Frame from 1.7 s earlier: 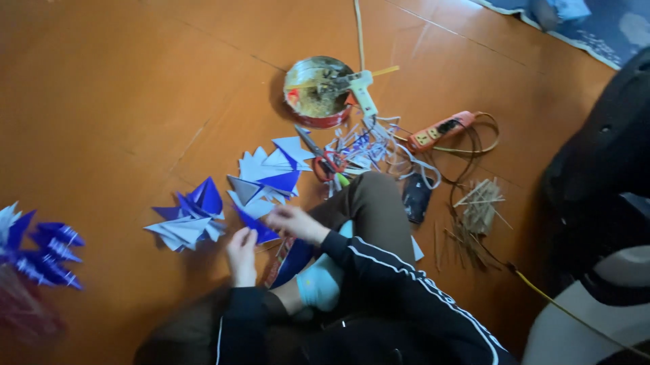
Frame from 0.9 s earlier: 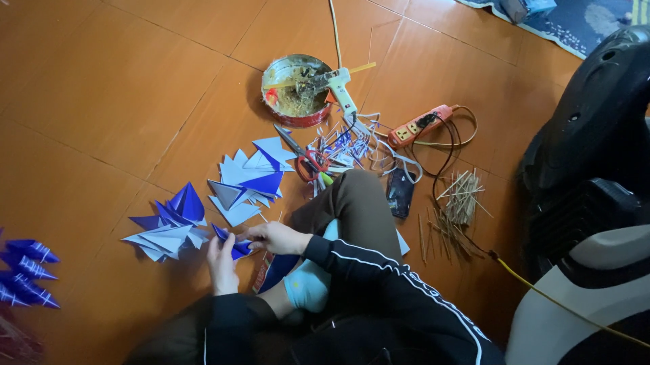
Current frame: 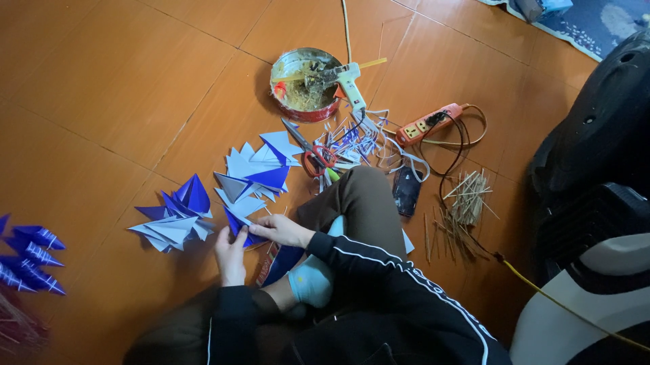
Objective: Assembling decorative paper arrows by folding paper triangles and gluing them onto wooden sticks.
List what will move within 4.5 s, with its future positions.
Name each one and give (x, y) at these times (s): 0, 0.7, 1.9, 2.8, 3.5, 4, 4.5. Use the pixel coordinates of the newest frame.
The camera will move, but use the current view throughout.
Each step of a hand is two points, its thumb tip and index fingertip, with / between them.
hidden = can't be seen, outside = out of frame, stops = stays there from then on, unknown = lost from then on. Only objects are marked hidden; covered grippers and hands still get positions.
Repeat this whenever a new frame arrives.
blue and white paper triangle: (242, 227) (248, 226) (245, 222) (166, 243) (173, 268) stops
blue and white paper triangle: (271, 177) (271, 177) (271, 177) (271, 172) (264, 168) (241, 210) (244, 219)
left hand: (244, 225)/(235, 221) (244, 228)/(239, 226) (249, 234)/(245, 230) (175, 234)/(159, 230) (244, 231)/(244, 227) (240, 215)/(239, 219) (248, 220)/(247, 235)
right hand: (250, 228)/(255, 235) (257, 227)/(262, 233) (273, 204)/(275, 209) (284, 193)/(279, 182) (270, 181)/(275, 181) (246, 227)/(255, 228) (265, 204)/(265, 203)

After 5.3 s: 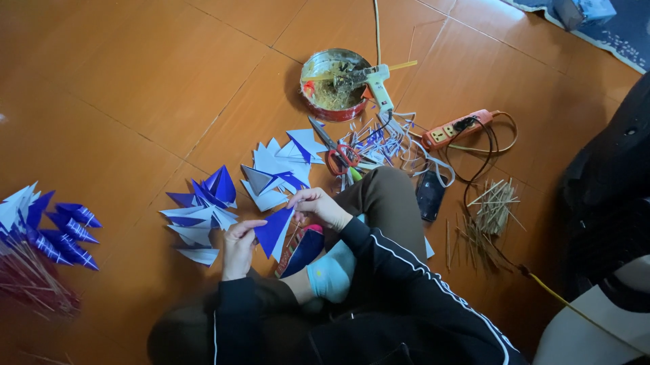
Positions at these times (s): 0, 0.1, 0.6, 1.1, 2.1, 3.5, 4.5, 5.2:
blue and white paper triangle: (274, 231) (273, 232) (278, 249) (273, 233) (279, 243) (281, 244) (276, 234) (295, 224)
left hand: (261, 226)/(266, 223) (258, 229)/(264, 225) (277, 231)/(277, 230) (268, 224)/(270, 224) (287, 233)/(293, 229) (278, 227)/(278, 224) (268, 221)/(266, 220) (286, 229)/(286, 228)
right hand: (294, 205)/(287, 204) (295, 205)/(288, 205) (290, 219)/(283, 224) (273, 217)/(273, 217) (278, 219)/(279, 220) (276, 215)/(281, 219) (276, 237)/(285, 237) (288, 202)/(298, 206)

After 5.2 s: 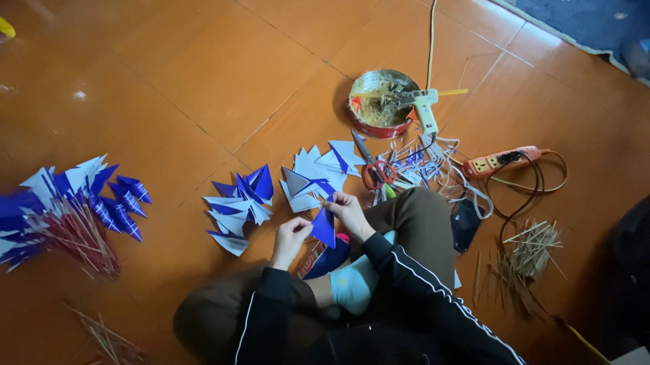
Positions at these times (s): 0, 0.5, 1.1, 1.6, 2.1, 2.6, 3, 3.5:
blue and white paper triangle: (324, 225) (304, 212) (305, 235) (304, 239) (307, 239) (309, 239) (303, 240) (309, 239)
left hand: (313, 229)/(314, 228) (306, 219)/(305, 221) (307, 248)/(313, 222) (313, 231)/(317, 230) (312, 223)/(315, 237) (313, 223)/(315, 238) (305, 222)/(308, 238) (310, 226)/(309, 225)
right hand: (320, 203)/(329, 208) (319, 203)/(320, 202) (322, 212)/(319, 214) (311, 215)/(305, 208) (309, 205)/(310, 211) (313, 208)/(314, 211) (301, 219)/(303, 219) (306, 216)/(312, 220)

